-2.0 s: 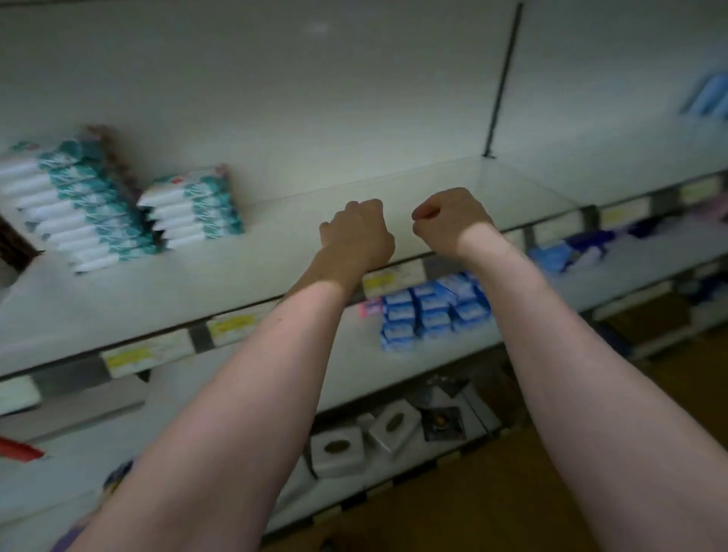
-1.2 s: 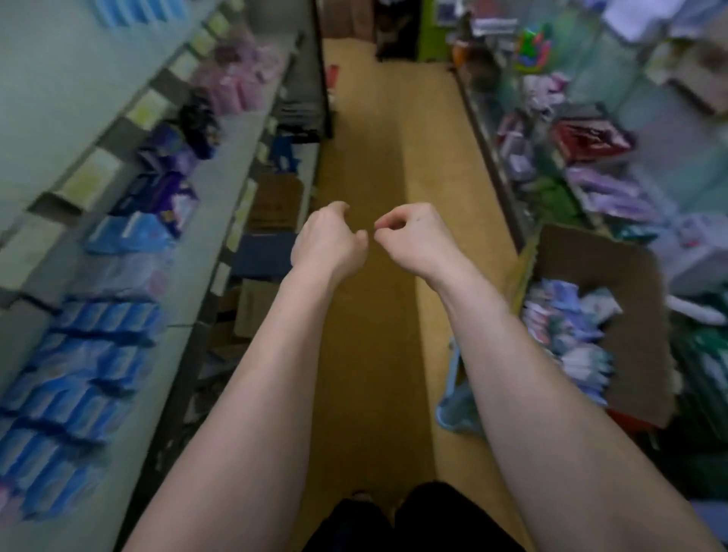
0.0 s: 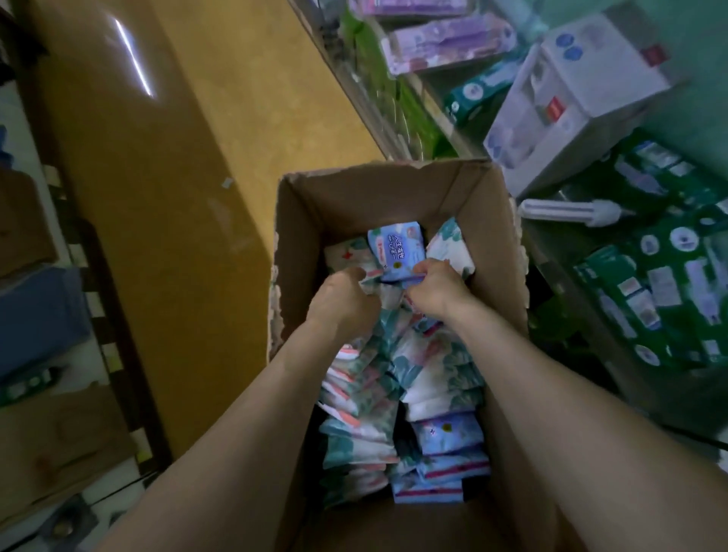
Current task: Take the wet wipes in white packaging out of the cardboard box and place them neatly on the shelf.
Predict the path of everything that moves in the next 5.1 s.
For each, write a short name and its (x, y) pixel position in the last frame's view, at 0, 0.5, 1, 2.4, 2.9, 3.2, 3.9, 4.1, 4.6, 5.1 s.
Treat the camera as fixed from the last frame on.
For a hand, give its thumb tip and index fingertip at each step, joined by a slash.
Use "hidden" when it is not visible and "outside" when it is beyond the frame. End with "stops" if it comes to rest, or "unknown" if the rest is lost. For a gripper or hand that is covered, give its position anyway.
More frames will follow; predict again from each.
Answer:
white and teal wet wipes pack: (348, 256) (348, 256) (359, 251) (347, 244) outside hidden hidden hidden hidden hidden
white and teal wet wipes pack: (450, 247) (450, 247) (450, 247) (417, 254) outside hidden hidden hidden hidden hidden
left hand: (374, 293)/(361, 268) (357, 282)/(346, 261) (353, 260)/(337, 260) (348, 239)/(332, 242) outside unknown
right hand: (411, 286)/(413, 273) (400, 255)/(408, 241) (376, 265)/(376, 263) (425, 226)/(439, 208) outside/(10, 2) unknown

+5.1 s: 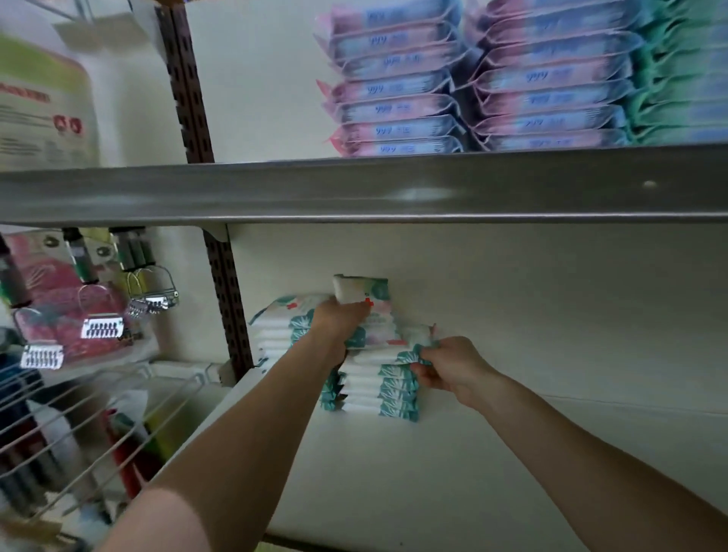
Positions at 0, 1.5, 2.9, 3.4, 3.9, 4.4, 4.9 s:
white and teal wet wipes pack: (367, 307) (398, 318) (375, 343) (387, 337) (392, 336) (372, 331) (372, 331)
white and teal wet wipes pack: (394, 348) (371, 359) stops
left hand: (368, 306)/(360, 311) (367, 303)/(365, 307) (332, 342)/(353, 299) (304, 322)/(319, 314) (328, 339)/(343, 316) (399, 367)/(413, 345) (598, 489)/(622, 464)
right hand: (417, 353)/(413, 354) (418, 341)/(410, 320) (383, 353)/(375, 328) (392, 348)/(381, 326) (392, 346)/(388, 331) (426, 376)/(429, 360) (642, 509)/(633, 486)

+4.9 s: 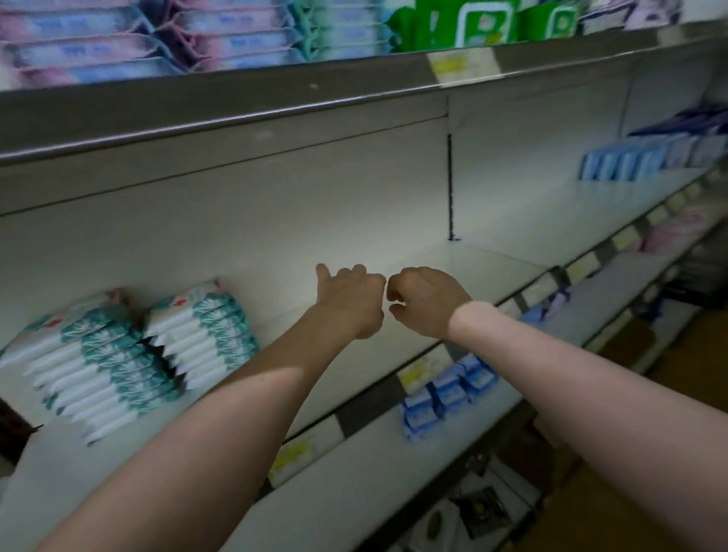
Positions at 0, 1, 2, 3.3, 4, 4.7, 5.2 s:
left hand: (373, 302)/(379, 284) outside outside outside outside outside outside
right hand: (392, 297)/(387, 291) outside unknown

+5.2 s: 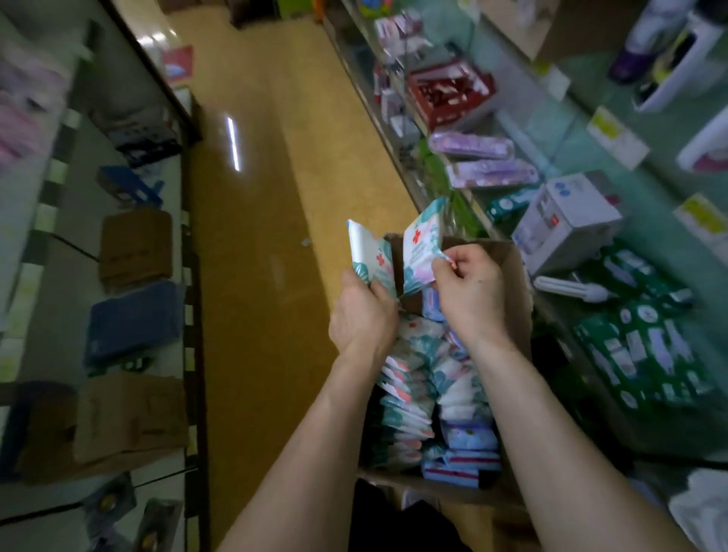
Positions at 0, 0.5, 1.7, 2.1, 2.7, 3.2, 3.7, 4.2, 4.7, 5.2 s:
white and teal wet wipes pack: (372, 257) outside hidden hidden hidden hidden hidden hidden hidden hidden
white and teal wet wipes pack: (423, 247) outside hidden hidden hidden hidden hidden hidden hidden hidden
left hand: (374, 275)/(365, 281) outside unknown
right hand: (437, 257)/(438, 256) (41, 266)/(53, 267) unknown

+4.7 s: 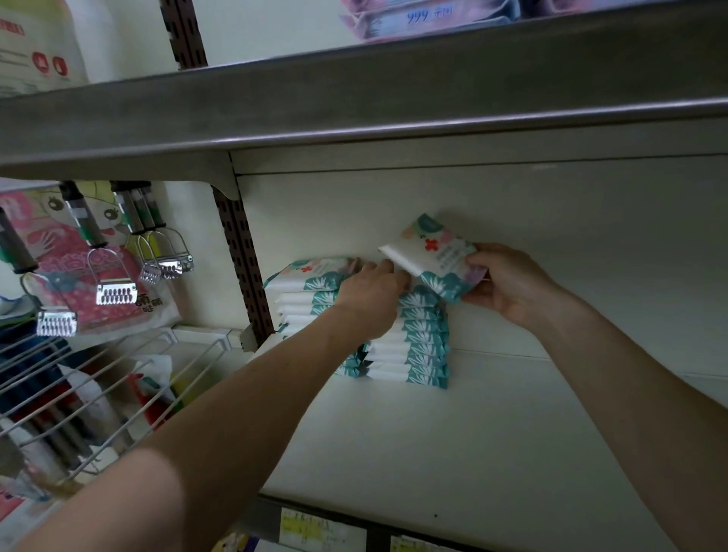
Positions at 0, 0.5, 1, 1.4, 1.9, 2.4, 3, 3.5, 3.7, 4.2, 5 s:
white and teal wet wipes pack: (435, 257) (425, 256) (405, 276) (395, 280) (389, 280) (411, 280) (426, 281) (427, 280) (425, 279) (426, 278) (419, 278)
left hand: (397, 302)/(406, 274) (396, 300)/(360, 228) (395, 302)/(387, 265) (308, 317)/(326, 259) (342, 307)/(357, 269) (363, 316)/(367, 257) (402, 303)/(414, 259) (398, 298)/(411, 258) (402, 303)/(409, 260) (394, 300)/(413, 261) (387, 294)/(404, 254)
right hand: (464, 266)/(452, 253) (457, 262)/(432, 258) (428, 248)/(423, 242) (415, 299)/(406, 270) (403, 281)/(398, 264) (449, 307)/(466, 285) (430, 430)/(418, 413) (408, 382)/(399, 379) (406, 376)/(394, 377) (418, 387)/(419, 402) (404, 379)/(399, 384)

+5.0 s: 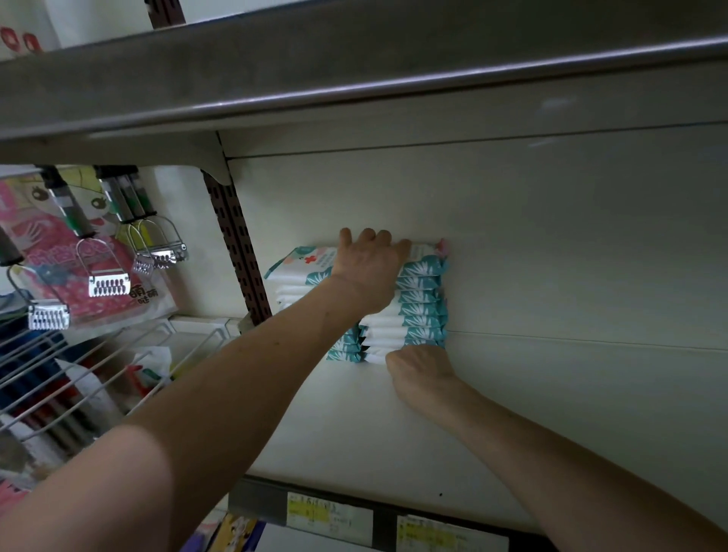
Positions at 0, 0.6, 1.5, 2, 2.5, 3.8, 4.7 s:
white and teal wet wipes pack: (420, 259) (439, 268) (408, 294) hidden hidden hidden hidden
left hand: (387, 277)/(402, 236) (403, 300)/(416, 263) outside unknown
right hand: (406, 362)/(401, 368) (436, 353)/(428, 349) outside unknown

